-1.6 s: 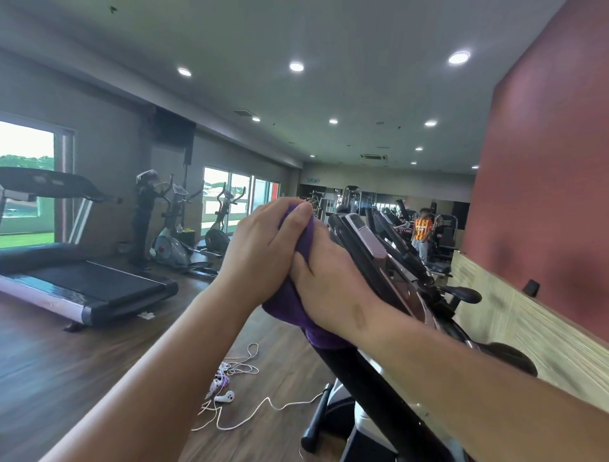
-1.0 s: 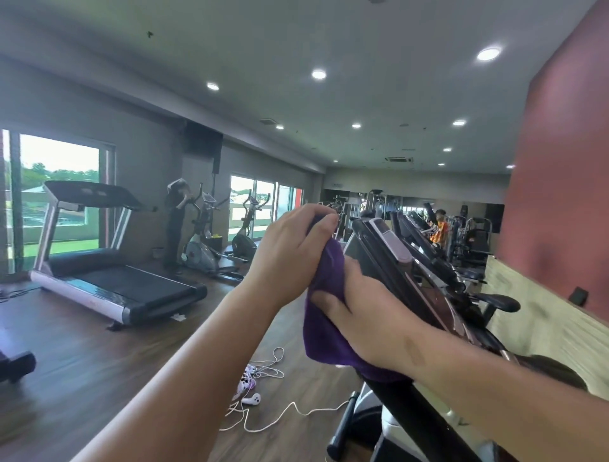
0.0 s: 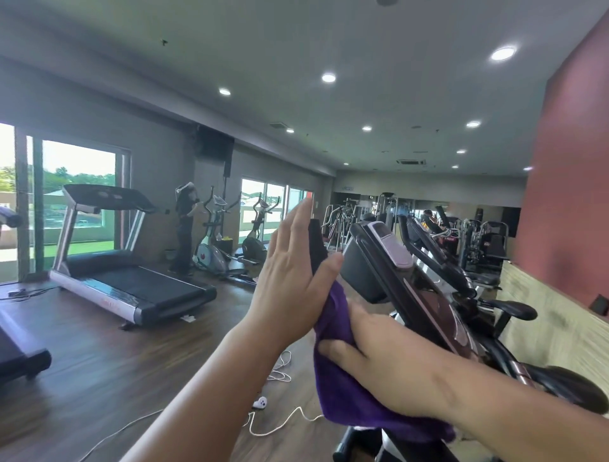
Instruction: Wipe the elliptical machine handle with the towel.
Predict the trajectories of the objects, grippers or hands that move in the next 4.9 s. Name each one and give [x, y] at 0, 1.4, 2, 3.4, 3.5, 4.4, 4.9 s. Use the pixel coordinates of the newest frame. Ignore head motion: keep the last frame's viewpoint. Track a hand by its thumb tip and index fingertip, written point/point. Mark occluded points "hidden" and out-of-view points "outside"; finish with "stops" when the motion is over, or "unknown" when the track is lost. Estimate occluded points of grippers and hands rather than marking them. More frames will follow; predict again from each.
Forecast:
purple towel: [343, 376] [383, 419] [384, 420] [448, 426] [510, 430] outside outside
left hand: [336, 253]/[312, 199] [328, 277]/[303, 233] [327, 293]/[305, 247] [390, 335]/[375, 290] [406, 355]/[412, 317] [414, 390]/[405, 348] [480, 434]/[448, 377]
right hand: [314, 338]/[323, 315] [347, 393]/[341, 363] [345, 397]/[345, 356] [412, 394]/[411, 389] [463, 391]/[461, 390] outside/[436, 442] outside/[497, 455]

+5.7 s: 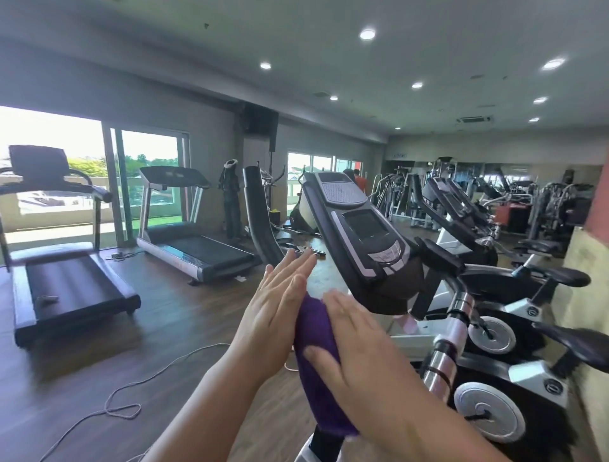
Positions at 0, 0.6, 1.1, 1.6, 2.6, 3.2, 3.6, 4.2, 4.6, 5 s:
purple towel: [319, 362] [382, 407] [426, 418] [429, 383] [425, 395] [433, 374] [435, 379] [409, 415] [399, 412] [422, 398]
left hand: [296, 273]/[319, 255] [336, 292]/[358, 282] [353, 289]/[365, 275] [362, 295]/[372, 283] [361, 296]/[374, 287] stops
right hand: [312, 350]/[316, 290] [383, 378]/[377, 339] [430, 391]/[421, 363] [424, 354]/[420, 365] [406, 368]/[402, 381] [426, 346]/[415, 354] [437, 346]/[421, 348] [413, 423]/[426, 383] [391, 410]/[401, 366] [414, 369]/[399, 363]

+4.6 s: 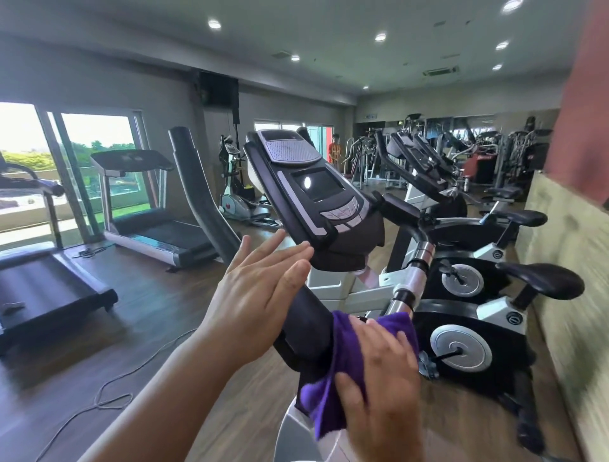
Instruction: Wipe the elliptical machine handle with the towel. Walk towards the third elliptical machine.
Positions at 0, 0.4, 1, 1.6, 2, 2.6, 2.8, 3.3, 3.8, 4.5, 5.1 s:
purple towel: [348, 364] [374, 346] [350, 351] [255, 315] [245, 285] [217, 251] [225, 259] [256, 270] [63, 452] outside hidden
left hand: [298, 258]/[317, 246] [298, 257]/[317, 245] [295, 259]/[313, 243] [213, 241]/[244, 228] [203, 236]/[218, 212] [186, 213]/[198, 189] [184, 212]/[196, 192] [201, 236]/[220, 219] [71, 394]/[86, 386] unknown
right hand: [339, 363]/[350, 319] [366, 320]/[353, 317] [380, 321]/[349, 321] [250, 273]/[264, 256] [223, 252]/[222, 258] [196, 212]/[209, 209] [202, 228]/[222, 198] [273, 265]/[253, 268] [77, 406]/[28, 388] outside unknown

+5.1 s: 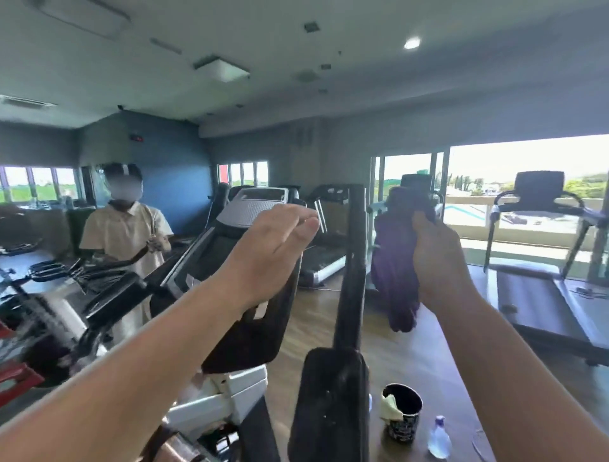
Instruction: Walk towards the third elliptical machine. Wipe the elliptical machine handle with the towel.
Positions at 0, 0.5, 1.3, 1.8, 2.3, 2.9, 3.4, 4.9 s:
purple towel: [398, 257] [346, 223] [353, 259] [350, 243] [354, 238] [349, 304] [336, 327] [348, 332]
left hand: [312, 219]/[319, 219] [306, 219]/[315, 213] [305, 222]/[317, 218] [305, 224]/[317, 222] [304, 225]/[317, 223] [306, 268]/[323, 257] stops
right hand: [417, 216]/[403, 228] [338, 217]/[337, 189] [339, 255]/[335, 249] [342, 238]/[339, 223] [332, 226]/[340, 223] [333, 292]/[329, 291] [326, 329]/[321, 328] [319, 323]/[322, 321]

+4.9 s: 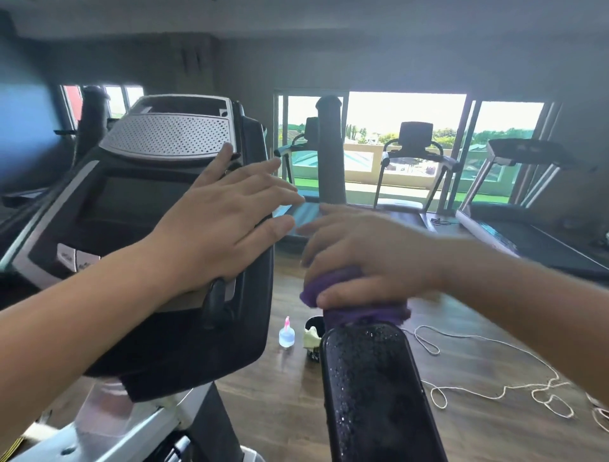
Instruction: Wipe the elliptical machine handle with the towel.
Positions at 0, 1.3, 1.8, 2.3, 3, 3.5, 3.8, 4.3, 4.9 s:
purple towel: [350, 297] hidden [344, 241] [366, 282] [365, 392] [342, 448] [355, 388] [340, 450] [358, 428]
left hand: [289, 214]/[299, 203] [281, 210]/[299, 199] [284, 214]/[300, 202] [262, 226]/[293, 223] [238, 284]/[272, 250] [239, 287]/[271, 254] [234, 287]/[267, 253] [239, 288]/[270, 256] [239, 289]/[270, 254]

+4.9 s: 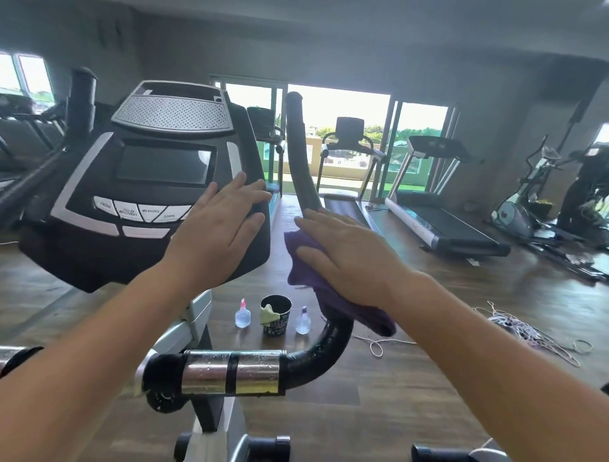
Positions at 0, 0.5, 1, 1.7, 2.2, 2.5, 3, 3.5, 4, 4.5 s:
purple towel: [331, 284] [328, 297] [312, 324] [259, 380] [195, 390] [234, 392] [269, 376] [258, 375] [228, 375] [222, 376]
left hand: [255, 214]/[269, 196] [252, 246]/[263, 204] [192, 329]/[214, 285] [87, 344]/[126, 309] [87, 356]/[132, 317] [93, 355]/[134, 320] [138, 355]/[169, 322] [143, 362]/[167, 321] [142, 364]/[166, 322] [100, 364]/[140, 320]
right hand: [300, 246]/[295, 216] [307, 292]/[306, 242] [293, 309]/[281, 281] [221, 391]/[240, 334] [138, 389]/[176, 344] [194, 386]/[226, 354] [233, 379]/[251, 343] [224, 358]/[253, 345] [182, 355]/[205, 341] [134, 391]/[169, 331]

